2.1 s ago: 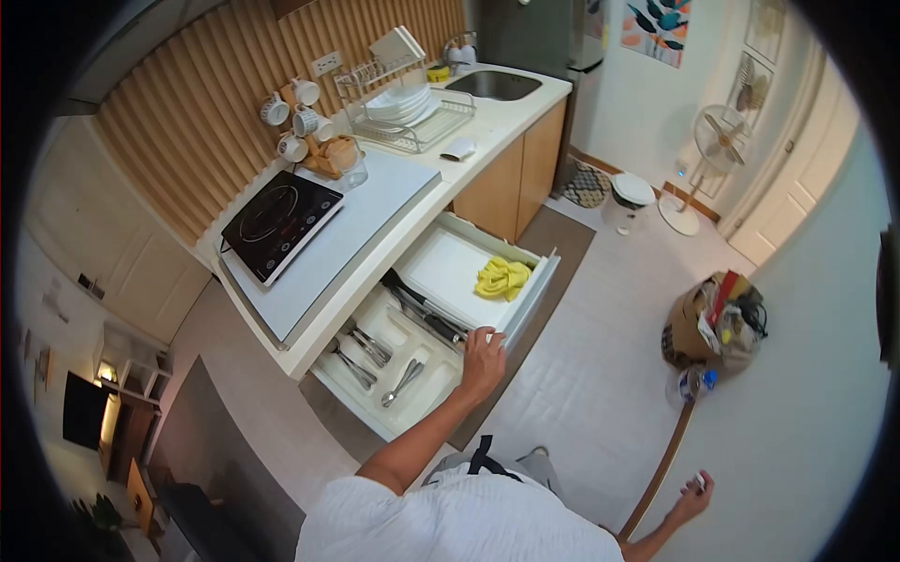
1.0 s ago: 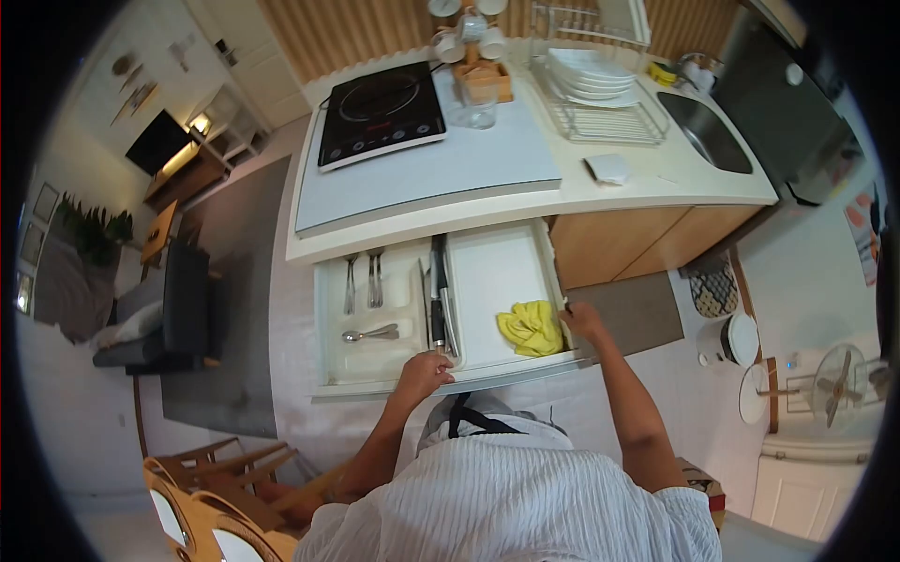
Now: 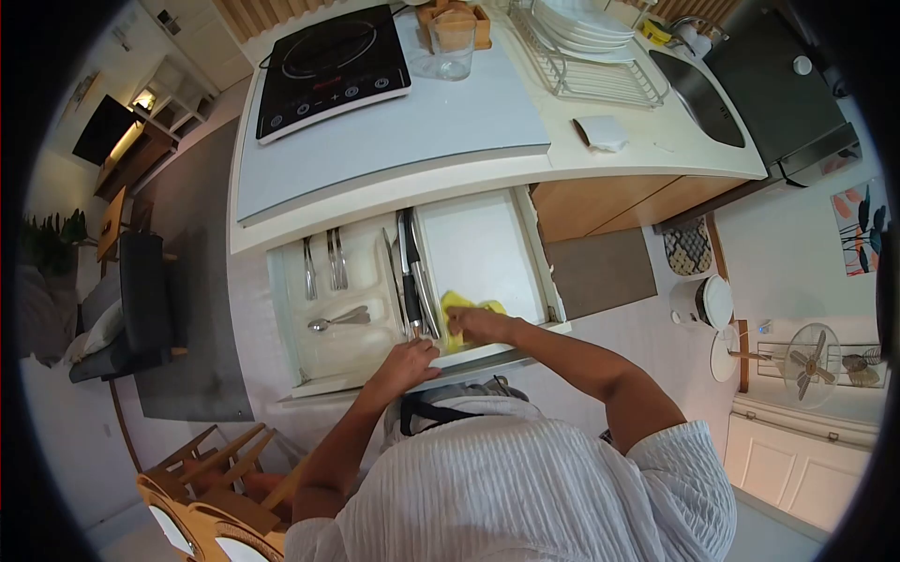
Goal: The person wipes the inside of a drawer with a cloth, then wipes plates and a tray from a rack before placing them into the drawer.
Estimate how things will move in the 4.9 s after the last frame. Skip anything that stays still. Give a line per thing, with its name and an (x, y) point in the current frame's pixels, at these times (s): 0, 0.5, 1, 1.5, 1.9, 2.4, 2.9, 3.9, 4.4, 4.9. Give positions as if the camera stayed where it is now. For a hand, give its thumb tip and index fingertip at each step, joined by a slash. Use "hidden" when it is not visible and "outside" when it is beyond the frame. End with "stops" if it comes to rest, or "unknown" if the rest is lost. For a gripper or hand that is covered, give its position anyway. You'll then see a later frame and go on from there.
yellow cloth: (464, 312) (501, 249) (573, 264) (574, 313) (567, 289) (565, 304) (557, 295) stops
white cutlery drawer: (412, 288) (411, 280) (399, 284) (401, 282) (402, 270) stops
left hand: (438, 368)/(432, 355) (437, 366)/(430, 357) (294, 325)/(287, 326) (286, 342)/(282, 353) (283, 316)/(277, 326) (304, 340)/(303, 331) (303, 330)/(304, 316) (338, 316)/(352, 313) (396, 318)/(377, 300) (399, 310)/(379, 299)
right hand: (467, 332)/(459, 329) (501, 255)/(502, 254) (567, 242)/(572, 239) (545, 280)/(560, 281) (537, 256)/(554, 260) (543, 277)/(554, 271) (540, 267)/(547, 264) (539, 266)/(544, 261) (542, 264)/(547, 258) (544, 261)/(545, 252)

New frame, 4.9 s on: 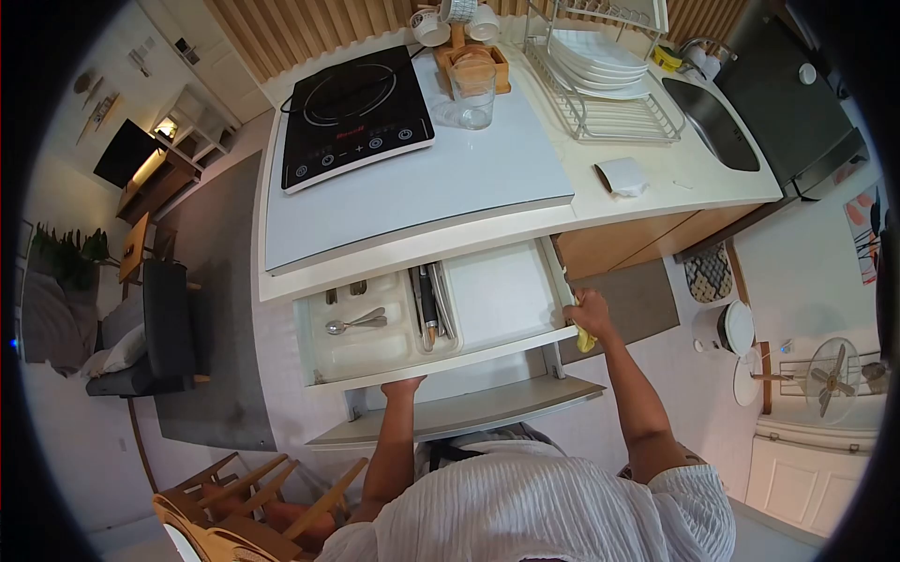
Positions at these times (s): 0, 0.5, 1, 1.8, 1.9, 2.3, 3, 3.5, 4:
yellow cloth: (584, 337) (570, 300) (571, 306) (549, 284) (545, 277) (534, 269) (688, 233) (695, 171) (705, 171)
white cutlery drawer: (433, 315) (426, 296) (428, 288) (424, 281) (423, 274) (423, 269) hidden hidden hidden
wooden cutting board: hidden (480, 303) (480, 303) (480, 303) (480, 303) (480, 303) (502, 302) (549, 300) (794, 210)
left hand: (427, 356)/(408, 344) (415, 324)/(400, 304) (411, 305)/(401, 289) (401, 296)/(398, 288) (396, 292)/(394, 280) (413, 265)/(400, 249) (475, 322)/(450, 313) (475, 305)/(473, 300) (674, 217)/(662, 210)
right hand: (568, 309)/(570, 299) (552, 270)/(557, 262) (554, 271)/(565, 286) (549, 255)/(549, 253) (544, 247)/(543, 246) (529, 236)/(529, 236) (699, 224)/(701, 217) (716, 159)/(718, 151) (697, 169)/(705, 148)

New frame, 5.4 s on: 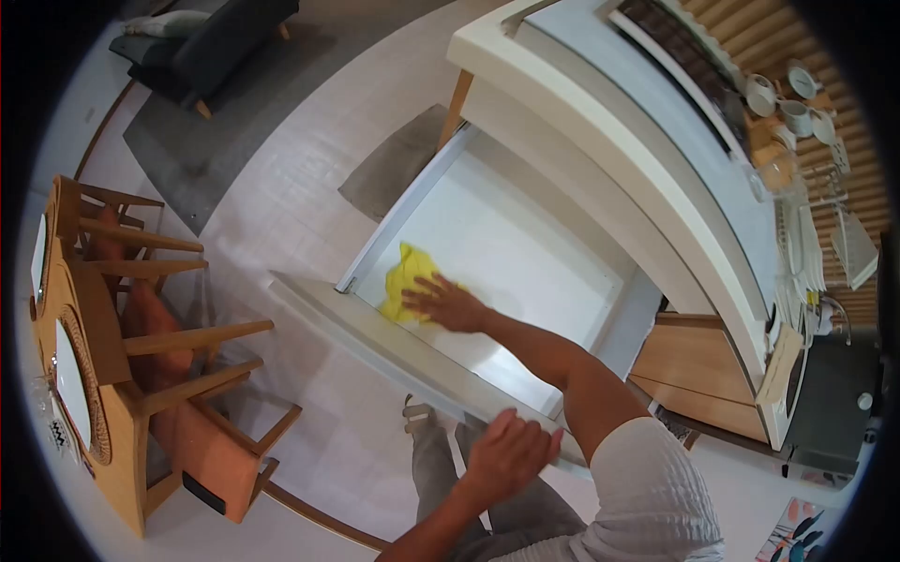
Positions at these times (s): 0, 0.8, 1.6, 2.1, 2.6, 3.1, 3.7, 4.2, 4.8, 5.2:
yellow cloth: (408, 284) (573, 346) (618, 254) (496, 377) (587, 221) (559, 343) (578, 228) (536, 199) (533, 382) (572, 406)
left hand: (548, 430)/(534, 440) (546, 430)/(540, 435) (550, 426)/(536, 434) (550, 439)/(534, 439) (552, 439)/(539, 433) (553, 428)/(541, 434) (550, 432)/(538, 438) (518, 396)/(511, 414) (518, 391)/(508, 409) (524, 388)/(514, 413)
right hand: (426, 312)/(406, 297) (570, 364)/(571, 345) (624, 266)/(622, 248) (518, 351)/(504, 334) (588, 237)/(588, 214) (576, 361)/(561, 343) (573, 238)/(576, 223) (531, 193)/(531, 185) (542, 397)/(525, 398) (562, 421)/(563, 415)

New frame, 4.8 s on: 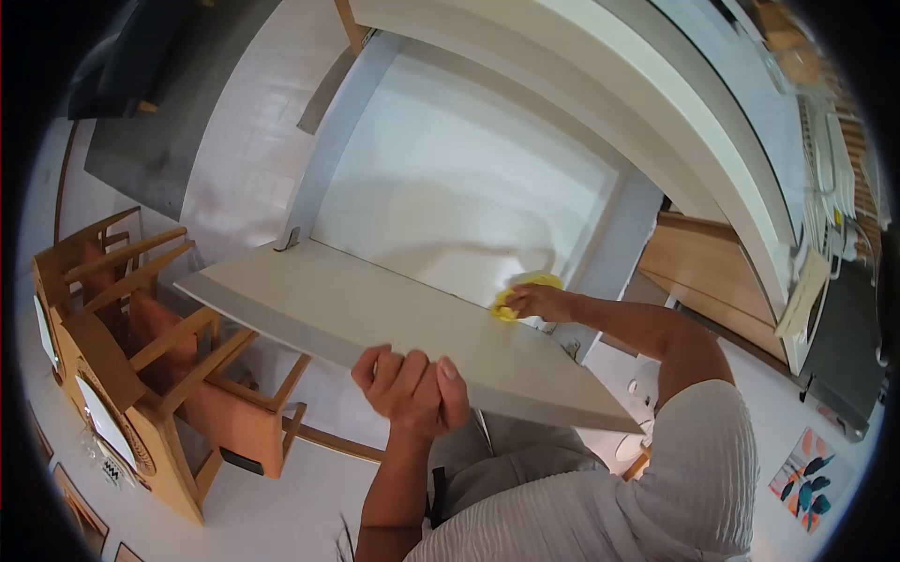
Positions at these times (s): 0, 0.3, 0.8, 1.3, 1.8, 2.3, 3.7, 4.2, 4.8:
yellow cloth: (520, 296) (567, 321) (687, 375) (416, 150) (602, 169) (522, 301) (414, 38) (330, 234) (567, 318)
left hand: (437, 358)/(434, 375) (442, 356)/(440, 382) (443, 357)/(443, 382) (438, 357)/(435, 379) (438, 365)/(437, 385) (440, 359)/(436, 378) (479, 391)/(429, 348) (445, 369)/(434, 386) (437, 361)/(435, 380)
right hand: (532, 312)/(512, 315) (556, 339)/(558, 331) (665, 368)/(664, 362) (427, 169)/(410, 158) (594, 174)/(602, 162) (531, 320)/(518, 311) (419, 44)/(416, 28) (343, 229)/(325, 232) (552, 332)/(545, 331)

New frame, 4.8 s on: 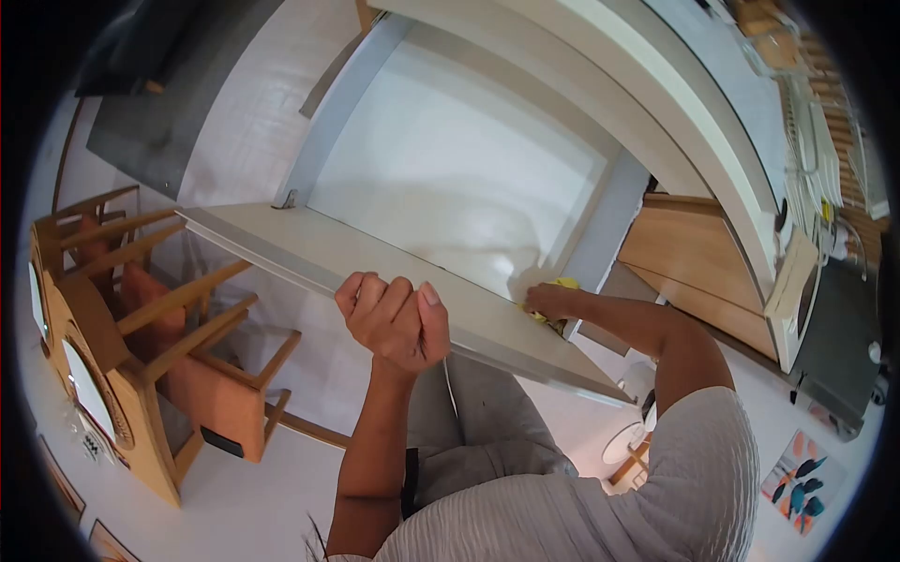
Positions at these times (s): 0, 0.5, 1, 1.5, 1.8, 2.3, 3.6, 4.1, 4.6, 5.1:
yellow cloth: (554, 296) (621, 357) (548, 224) (564, 281) (631, 340) (389, 163) (544, 312) (627, 290) (418, 146) (351, 143)
left hand: (421, 284)/(418, 308) (427, 283)/(427, 313) (423, 281)/(421, 307) (425, 280)/(423, 309) (421, 284)/(416, 312) (428, 289)/(418, 311) (446, 284)/(442, 316) (449, 283)/(442, 315) (448, 298)/(440, 319) (445, 307)/(438, 322)
right hand: (539, 310)/(532, 309) (625, 354)/(614, 351) (553, 229)/(541, 224) (539, 308)/(539, 305) (624, 332)/(621, 327) (408, 169)/(392, 148) (538, 314)/(533, 303) (635, 294)/(634, 283) (431, 147)/(424, 127) (358, 161)/(349, 148)

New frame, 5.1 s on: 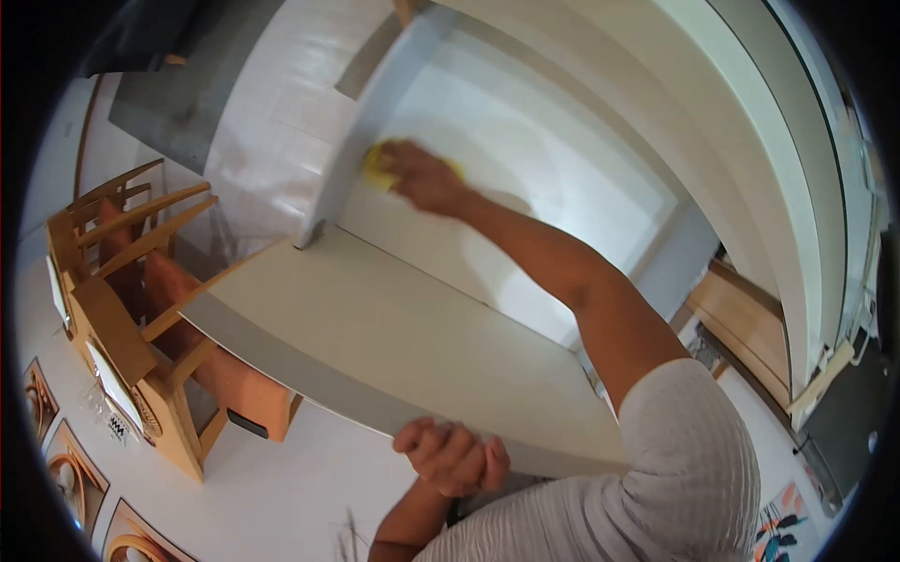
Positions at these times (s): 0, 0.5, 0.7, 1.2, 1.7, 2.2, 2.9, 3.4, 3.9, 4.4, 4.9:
yellow cloth: (388, 164) (578, 333) (594, 346) (375, 434) (383, 449) (622, 510) (569, 495) (642, 470) (819, 445) (825, 400) (825, 400)
left hand: (486, 439)/(477, 448) (489, 435)/(480, 450) (494, 439)/(484, 458) outside outside outside outside (643, 552)/(653, 553) (773, 499)/(781, 495) unknown
right hand: (397, 186)/(386, 170) (571, 344)/(552, 338) (585, 354)/(580, 349) (367, 458)/(349, 431) (367, 466)/(356, 456) (617, 497)/(622, 485) (551, 504)/(561, 500) (642, 469)/(647, 460) (814, 449)/(823, 442) unknown

